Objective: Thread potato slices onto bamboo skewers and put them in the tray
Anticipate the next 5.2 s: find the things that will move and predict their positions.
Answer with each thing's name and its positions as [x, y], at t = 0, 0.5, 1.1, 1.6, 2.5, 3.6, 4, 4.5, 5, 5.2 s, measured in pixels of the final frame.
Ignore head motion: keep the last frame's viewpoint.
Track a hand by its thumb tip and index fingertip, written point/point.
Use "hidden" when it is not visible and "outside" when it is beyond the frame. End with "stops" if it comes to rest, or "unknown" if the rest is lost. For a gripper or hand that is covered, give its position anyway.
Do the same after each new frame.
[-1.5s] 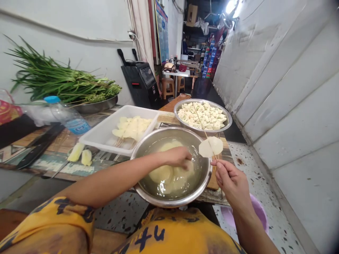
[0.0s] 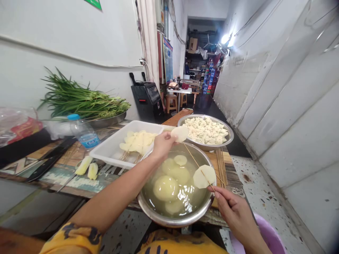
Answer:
bamboo skewer: [202, 172] [202, 171] [203, 170] [205, 171] [205, 173] [209, 173] [209, 172] [208, 169] [206, 172] [203, 173]
round potato slice: [204, 176] [204, 175] [204, 173] [207, 174] [207, 178] [211, 177] [212, 175] [211, 176] [210, 178] [207, 182]
round potato slice: [180, 134] [182, 133] [182, 134] [183, 135] [183, 136] [187, 135] [188, 136] [190, 138] stops
left hand: [180, 136]/[177, 136] [180, 135]/[179, 135] [181, 136]/[179, 136] [180, 135]/[180, 135] [179, 136]/[178, 136] [184, 138]/[181, 138] stops
right hand: [214, 194]/[207, 189] [212, 192]/[205, 190] [214, 190]/[209, 185] [216, 193]/[211, 187] [219, 200]/[213, 190] [220, 192]/[213, 190] [221, 194]/[215, 186] [220, 193]/[213, 188] [220, 197]/[213, 193] [219, 198]/[215, 205]

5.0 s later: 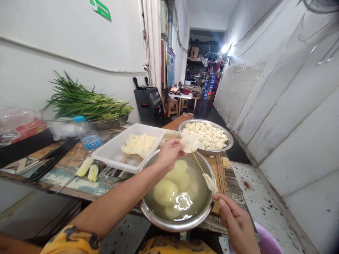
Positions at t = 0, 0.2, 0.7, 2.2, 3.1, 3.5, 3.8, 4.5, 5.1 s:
round potato slice: [190, 143] [190, 143] [196, 147] [199, 168] [197, 166] [197, 164] [200, 164] [199, 168] [200, 170]
left hand: [187, 142]/[184, 143] [187, 142]/[184, 143] [193, 148]/[190, 149] [183, 145]/[182, 144] [183, 142]/[181, 141] [185, 144]/[183, 142] [184, 144]/[181, 143] stops
right hand: [219, 202]/[213, 197] [219, 202]/[215, 209] [220, 200]/[214, 205] [221, 200]/[214, 199] [215, 199]/[210, 204] [217, 199]/[210, 198] [221, 203]/[215, 193] [221, 204]/[215, 203] [222, 204]/[219, 208]

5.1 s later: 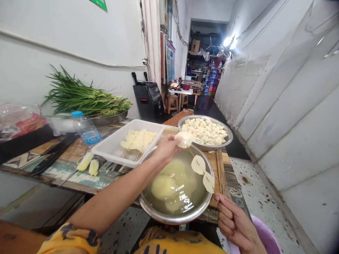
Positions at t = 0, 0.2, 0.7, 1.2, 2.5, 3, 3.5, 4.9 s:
bamboo skewer: [204, 174] [205, 174] [206, 175] [206, 174] [206, 174] [204, 174] [205, 172] [203, 167]
round potato slice: [209, 182] [211, 182] [210, 183] [210, 183] [212, 183] [209, 185] [210, 182] [207, 175]
round potato slice: [198, 165] [198, 165] [201, 166] [201, 164] [202, 165] [199, 165] [201, 163] [198, 157]
round potato slice: [184, 139] [183, 139] [186, 138] [187, 138] [190, 144] [189, 143] [192, 144] [193, 146]
left hand: [182, 139]/[178, 138] [180, 138]/[177, 138] [183, 140]/[182, 137] [186, 139]/[186, 138] [186, 142]/[185, 142] [187, 141]/[186, 142] [192, 143]/[190, 145] [193, 146]/[193, 146]
right hand: [220, 197]/[216, 202] [221, 202]/[217, 195] [220, 196]/[215, 200] [222, 197]/[217, 202] [221, 204]/[217, 198] [221, 201]/[219, 207] [220, 197]/[215, 202] [217, 188]/[211, 191]

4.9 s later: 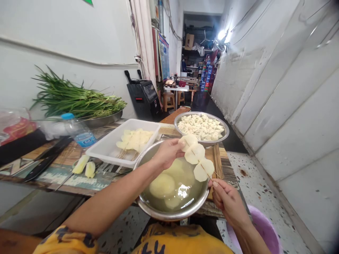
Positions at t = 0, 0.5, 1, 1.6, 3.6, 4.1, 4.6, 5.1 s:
bamboo skewer: [200, 162] [199, 165] [200, 163] [200, 160] [190, 146] [156, 144] [134, 143] [129, 145]
round potato slice: [204, 170] [203, 172] [204, 172] [203, 168] [193, 154] [156, 148] [133, 144] [129, 145]
round potato slice: [194, 153] [194, 155] [195, 154] [194, 151] [185, 136] [156, 137] [139, 138] [132, 139]
round potato slice: [188, 143] [185, 139] [185, 138] [188, 138] [176, 123] [155, 129] [142, 133] [135, 133]
left hand: [189, 142]/[189, 143] [184, 137]/[185, 137] [184, 137]/[186, 135] [186, 137]/[188, 135] [193, 145]/[197, 148] unknown
right hand: [214, 182]/[208, 185] [213, 188]/[209, 192] [213, 184]/[208, 188] [214, 182]/[209, 187] [204, 174]/[199, 170] unknown

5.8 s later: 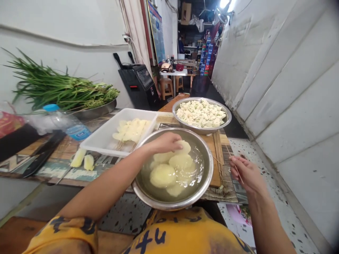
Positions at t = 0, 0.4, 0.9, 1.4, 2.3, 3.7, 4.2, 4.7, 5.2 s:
bamboo skewer: [236, 169] [221, 172] [200, 161] [201, 162] [204, 161] [201, 159] [202, 160] [202, 159] [205, 162]
round potato slice: [183, 147] [180, 134] [181, 134] [183, 134] [184, 144] [183, 127] [186, 129] stops
left hand: [184, 148]/[181, 148] [182, 133]/[183, 133] [184, 132]/[183, 133] [182, 132]/[182, 133] [186, 142]/[189, 131] [185, 132]/[185, 129] [186, 134]/[185, 135] [189, 137]/[188, 136] [185, 128]/[184, 131]
right hand: [231, 157]/[230, 161] [226, 191]/[221, 181] [215, 184]/[206, 172] [216, 184]/[207, 173] [217, 183]/[213, 177] [216, 181]/[208, 175] [213, 182]/[205, 174] [212, 174]/[202, 172] [214, 178]/[207, 173]

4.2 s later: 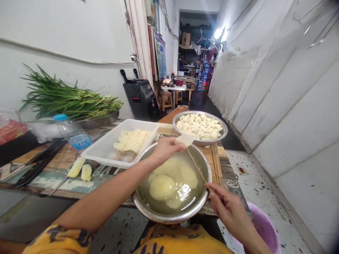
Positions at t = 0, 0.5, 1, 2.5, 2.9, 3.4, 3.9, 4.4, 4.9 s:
bamboo skewer: [200, 171] [200, 170] [203, 173] [217, 187] [208, 178] [217, 192] [212, 186] [210, 182] [206, 177]
round potato slice: [185, 140] [186, 142] [187, 142] [189, 145] [188, 145] [189, 146] [193, 150] [192, 149] [201, 157]
left hand: [185, 146]/[184, 146] [188, 148]/[187, 148] [184, 140]/[184, 143] [187, 145]/[187, 146] [186, 145]/[188, 145] [188, 149]/[190, 149] [194, 152]/[192, 156] [194, 149]/[192, 153] [199, 158]/[196, 164]
right hand: [211, 193]/[203, 185] [209, 185]/[200, 184] [212, 189]/[205, 184] [209, 176]/[205, 181] [209, 183]/[202, 176] [207, 175]/[203, 180] [206, 177]/[200, 178] [206, 183]/[200, 177] [204, 174]/[198, 175]

